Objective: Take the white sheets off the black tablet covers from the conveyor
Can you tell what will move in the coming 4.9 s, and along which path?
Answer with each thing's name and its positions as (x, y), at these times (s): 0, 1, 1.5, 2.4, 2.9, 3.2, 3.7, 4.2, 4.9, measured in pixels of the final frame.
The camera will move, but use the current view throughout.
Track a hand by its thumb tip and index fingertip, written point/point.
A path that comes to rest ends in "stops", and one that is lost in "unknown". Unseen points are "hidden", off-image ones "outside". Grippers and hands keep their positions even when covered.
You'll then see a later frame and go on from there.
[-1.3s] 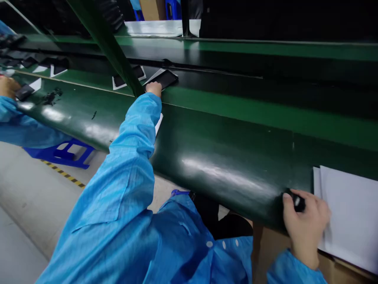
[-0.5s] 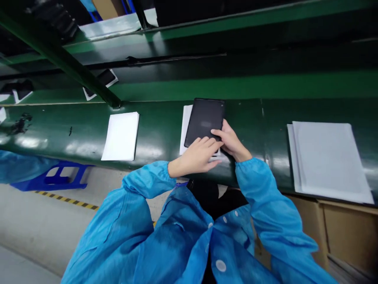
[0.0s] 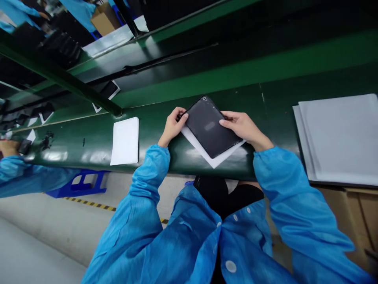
black tablet cover: (211, 126) (205, 114) (214, 95) (223, 101) (228, 94) (226, 97) (224, 99) (225, 101) (220, 110)
white sheet sleeve: (208, 151) (223, 143) (203, 127) (168, 123) (167, 105) (170, 141) (171, 144) (161, 138) (161, 130)
left hand: (188, 114)/(185, 116) (163, 113)/(176, 121) (229, 152)/(230, 141) (184, 127)/(182, 129) (139, 116)/(142, 127) (153, 124)/(146, 130) (191, 173)/(189, 164) (176, 146)/(176, 151) (181, 122)/(178, 122)
right hand: (215, 123)/(212, 118) (230, 109)/(234, 110) (250, 92)/(235, 106) (257, 92)/(246, 100) (262, 90)/(253, 96) (260, 91)/(251, 97) (257, 93)/(250, 96) (253, 97)/(250, 97) (244, 102)/(241, 102)

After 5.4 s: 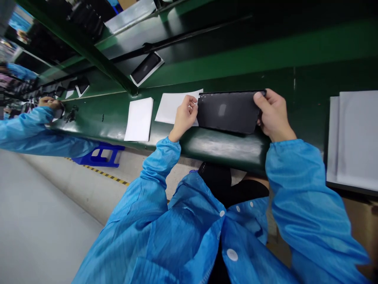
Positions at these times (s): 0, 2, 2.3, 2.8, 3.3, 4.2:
white sheet sleeve: (176, 108) outside stops
black tablet cover: (146, 68) (153, 63) (158, 59) (206, 102) (233, 134) (223, 100)
white sheet sleeve: (152, 73) (165, 66) (172, 58) (234, 99) (252, 110) (229, 81)
left hand: (199, 105)/(198, 100) (158, 81)/(155, 80) (163, 76)/(162, 70) (215, 131)/(219, 129) (216, 106)/(216, 98) (212, 101)/(211, 94)
right hand: (254, 94)/(253, 102) (367, 188)/outside (329, 193)/(358, 194) (230, 131)/(232, 126) (249, 136)/(247, 126) (259, 114)/(282, 102)

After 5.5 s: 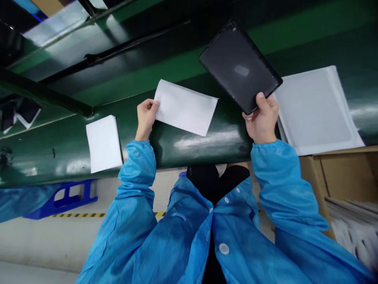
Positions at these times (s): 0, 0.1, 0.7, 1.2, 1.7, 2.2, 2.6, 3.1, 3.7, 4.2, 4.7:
black tablet cover: (240, 68) (239, 75) (234, 79) (226, 84) (241, 99) (240, 115) (231, 120) (227, 127) (212, 120) (210, 125) hidden
white sheet sleeve: (185, 107) (183, 110) (153, 86) (162, 105) (177, 98) (171, 105) (169, 107) (180, 98) (176, 85) (186, 100) (197, 108)
left hand: (159, 98)/(156, 106) (158, 99)/(155, 107) (123, 99)/(127, 106) (168, 126)/(159, 133) (185, 119)/(185, 120) (193, 109)/(192, 114) (191, 104)/(190, 112) (203, 113)/(200, 118) (193, 106)/(192, 107) (209, 114)/(205, 113) (218, 129)/(216, 125)
right hand: (256, 92)/(247, 92) (256, 91)/(248, 92) (253, 89)/(245, 94) (246, 95)/(238, 95) (253, 113)/(249, 109) (251, 131)/(249, 126) (246, 133)/(246, 129) (239, 134)/(237, 130) (220, 135)/(221, 129) (211, 134)/(206, 128) (203, 133)/(207, 134)

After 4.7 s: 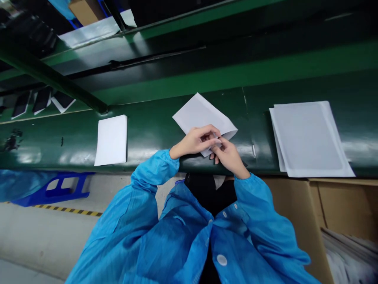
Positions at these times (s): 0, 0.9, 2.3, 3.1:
white sheet sleeve: (204, 120) (264, 140) (319, 122) outside
stack of white sleeved covers: (309, 140) (309, 140) (337, 118) outside
left hand: (221, 141)/(219, 138) (208, 132)/(211, 120) (303, 115)/(306, 93) (333, 182)/(353, 166)
right hand: (206, 143)/(209, 145) (275, 163)/(278, 155) (351, 157)/(351, 149) outside

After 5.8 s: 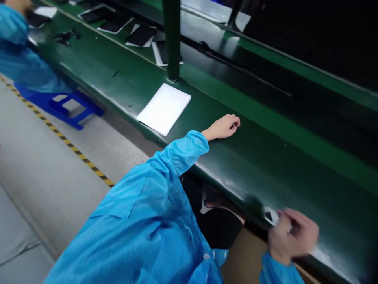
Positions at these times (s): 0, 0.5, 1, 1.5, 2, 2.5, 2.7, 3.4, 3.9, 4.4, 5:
black tablet cover: (165, 53) (165, 53) (184, 42) (234, 67) (238, 128) (280, 133) (321, 138) (328, 145) (284, 149) (275, 150) (284, 155)
white sheet sleeve: (158, 55) (158, 55) (173, 40) (239, 72) (217, 118) (215, 135) (180, 132) (196, 142) (219, 158) (219, 158) (205, 151)
left hand: (234, 127)/(239, 129) (219, 96)/(223, 93) (198, 64)/(191, 67) (222, 78)/(224, 76) (214, 140)/(215, 141) (192, 137)/(188, 139) (169, 120)/(163, 126) (191, 112)/(188, 117) (237, 127)/(231, 121) (240, 174)/(234, 151) (206, 173)/(206, 174)
right hand: (269, 191)/(269, 195) (194, 139)/(190, 144) (190, 135)/(188, 139) (228, 110)/(222, 112) (230, 142)/(231, 135) (256, 152)/(260, 141) (282, 158)/(287, 147) (299, 158)/(299, 151) (287, 159)/(285, 153) (281, 165)/(274, 156) (290, 148)/(276, 150)

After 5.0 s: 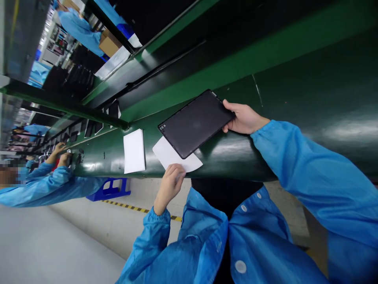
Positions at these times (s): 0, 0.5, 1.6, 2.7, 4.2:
black tablet cover: (197, 123) (201, 121) (202, 115) (219, 123) hidden
white sheet sleeve: (174, 157) (162, 148) (161, 148) (187, 126) (239, 124)
left hand: (184, 173)/(186, 174) (171, 162)/(171, 167) (180, 135)/(177, 141) (215, 125)/(212, 131) (184, 119)/(189, 114)
right hand: (217, 101)/(214, 110) (221, 98)/(216, 109) (223, 112)/(214, 102) (206, 134)/(205, 125) unknown

